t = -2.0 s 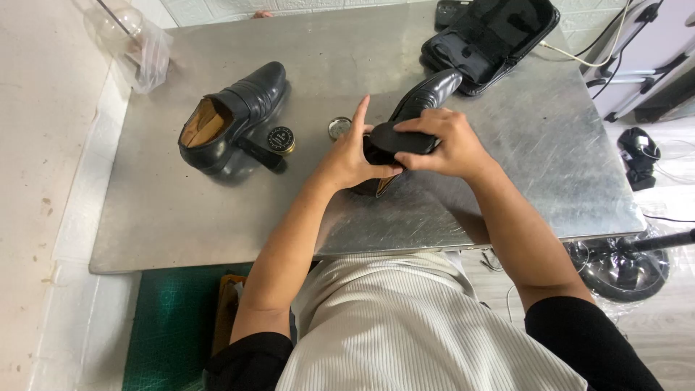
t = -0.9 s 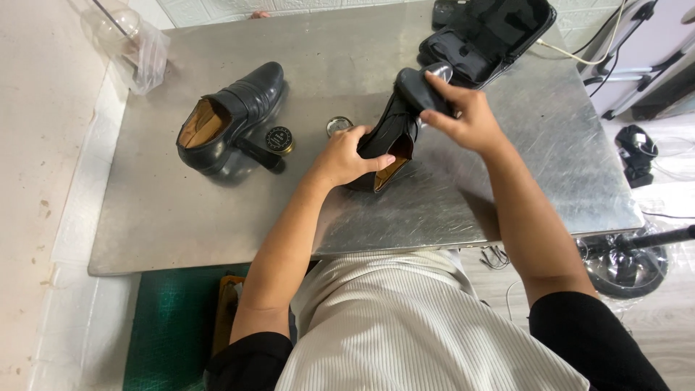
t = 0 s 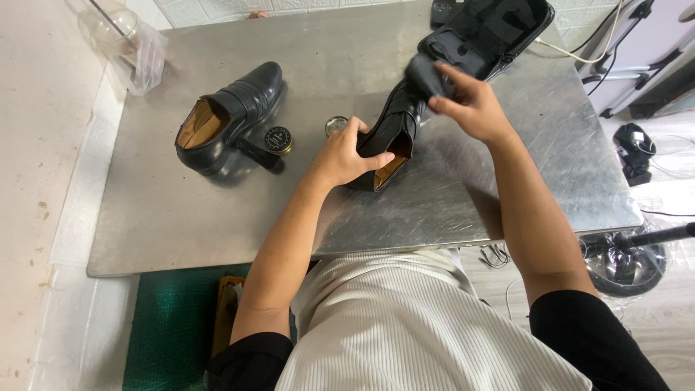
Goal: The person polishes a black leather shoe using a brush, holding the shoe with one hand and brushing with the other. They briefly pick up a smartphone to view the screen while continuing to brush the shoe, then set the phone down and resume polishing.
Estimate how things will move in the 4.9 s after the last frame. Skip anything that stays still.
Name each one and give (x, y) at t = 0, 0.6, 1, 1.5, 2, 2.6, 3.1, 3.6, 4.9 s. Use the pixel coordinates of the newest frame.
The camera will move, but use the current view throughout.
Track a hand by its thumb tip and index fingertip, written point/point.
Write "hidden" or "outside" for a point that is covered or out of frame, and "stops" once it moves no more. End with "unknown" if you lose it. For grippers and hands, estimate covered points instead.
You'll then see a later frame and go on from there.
black oval shoe brush: (429, 79) (430, 80) (425, 97) (436, 81) (440, 79) (440, 74) (428, 100) (444, 77) (446, 78)
right hand: (431, 104)/(435, 67) (431, 106)/(433, 74) (423, 123)/(428, 82) (430, 111)/(449, 76) (432, 109)/(455, 81) (433, 101)/(454, 74) (431, 129)/(441, 95) (437, 105)/(456, 76) (436, 102)/(457, 75)

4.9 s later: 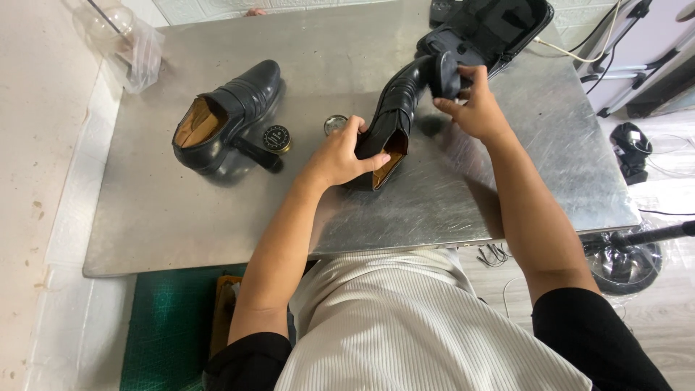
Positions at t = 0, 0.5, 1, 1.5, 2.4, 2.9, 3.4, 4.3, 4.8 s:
black leather loafer: (392, 118) (387, 117) (388, 121) (395, 126) (400, 136) (403, 127) stops
black oval shoe brush: (446, 77) (420, 102) (423, 98) (426, 92) (390, 120) (373, 135) (367, 130) (360, 152) (361, 131)
left hand: (387, 159)/(364, 137) (384, 154)/(361, 137) (385, 162)/(362, 133) (388, 165)/(366, 136) (384, 143)/(384, 116) (381, 154)/(389, 116) (372, 147)/(375, 116) (356, 165)/(360, 143) (367, 151)/(366, 124)
right hand: (436, 101)/(458, 75) (423, 127)/(431, 93) (425, 124)/(427, 79) (427, 108)/(428, 77) (389, 159)/(402, 82) (388, 162)/(413, 73) stops

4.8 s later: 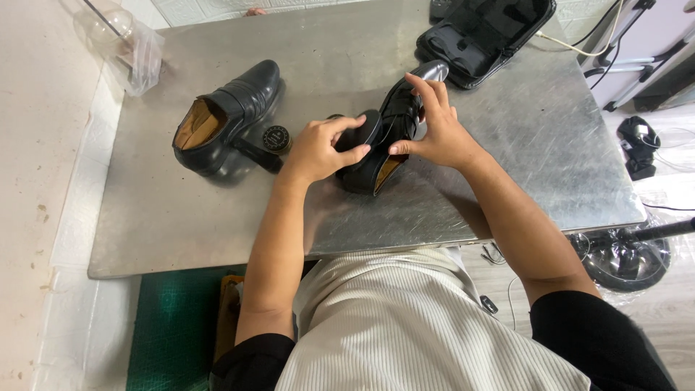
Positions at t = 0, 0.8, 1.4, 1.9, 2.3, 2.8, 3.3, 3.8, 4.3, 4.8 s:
black oval shoe brush: (358, 131) (357, 124) (370, 158) (360, 124) (377, 162) (374, 142) (371, 138) (373, 172) (372, 147) (374, 153)
left hand: (364, 152)/(363, 124) (369, 144)/(361, 111) (367, 173)/(379, 151) (371, 143)/(365, 109) (373, 182)/(388, 154) (377, 162)/(382, 130) (374, 158)/(381, 126) (366, 188)/(385, 160) (373, 167)/(381, 135) (371, 170)/(384, 141)
right hand: (385, 157)/(407, 74) (401, 160)/(404, 80) (510, 62)/(512, 64) (501, 69)/(507, 70) (498, 70)/(504, 70) (497, 69)/(503, 71) (494, 71)/(500, 72) stops

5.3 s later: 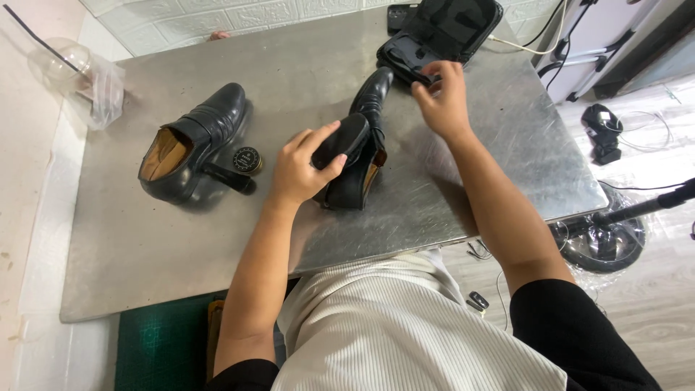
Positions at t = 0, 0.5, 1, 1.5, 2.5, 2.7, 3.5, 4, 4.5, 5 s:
black oval shoe brush: (341, 141) (337, 126) (321, 113) (346, 146) (347, 153) (349, 162) (313, 137) (330, 135) (294, 121) (299, 125)
left hand: (342, 153)/(337, 125) (340, 143)/(322, 111) (314, 132)/(303, 105) (324, 146)/(333, 115) (348, 167)/(347, 135) (349, 178)/(353, 144) (312, 136)/(300, 114) (327, 144)/(326, 119) (296, 127)/(284, 112) (312, 138)/(292, 109)
right hand: (417, 84)/(423, 74) (394, 95)/(405, 83) (389, 99)/(399, 85) (395, 113)/(380, 76) (387, 116)/(384, 74) (391, 118)/(380, 79) (400, 126)/(408, 95) (397, 122)/(406, 95) (401, 123)/(409, 93) (459, 55)/(471, 50)

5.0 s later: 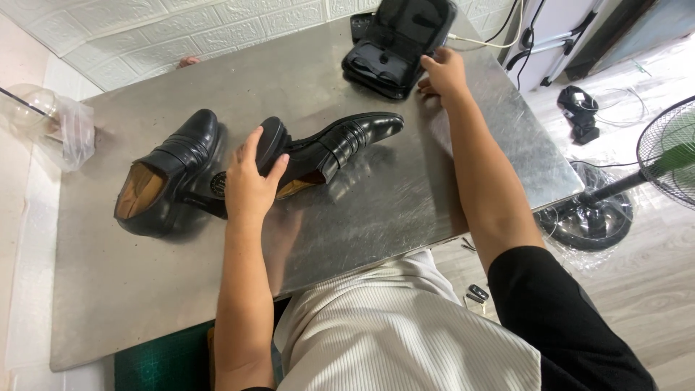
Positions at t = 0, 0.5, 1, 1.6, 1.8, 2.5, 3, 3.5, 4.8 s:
open black zip case: (399, 46) (367, 44) stops
smartphone with white charging cable: hidden (429, 28) (420, 38) outside (501, 8) (512, 21) (500, 24) (504, 23) (474, 29)
right hand: (424, 56)/(436, 50) (423, 48)/(436, 11) (435, 37)/(436, 28) outside outside/(512, 1) (544, 14)/outside (536, 21)/outside (542, 13)/(515, 14) (494, 17)/(461, 19)

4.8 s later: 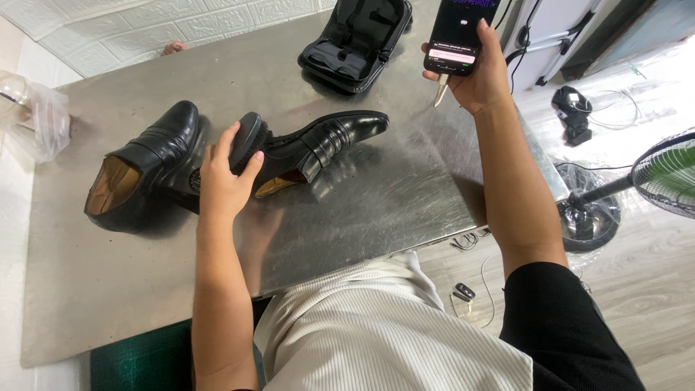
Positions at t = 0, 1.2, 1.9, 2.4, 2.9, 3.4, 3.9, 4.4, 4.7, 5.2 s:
right hand: (480, 22)/(449, 21) (460, 47)/(460, 19) (476, 28)/(448, 22) (468, 33)/(461, 19) (470, 29)/(455, 20) (465, 36)/(458, 19) (465, 35)/(461, 17) (467, 38)/(462, 21) (467, 33)/(459, 22) (471, 38)/(462, 20)

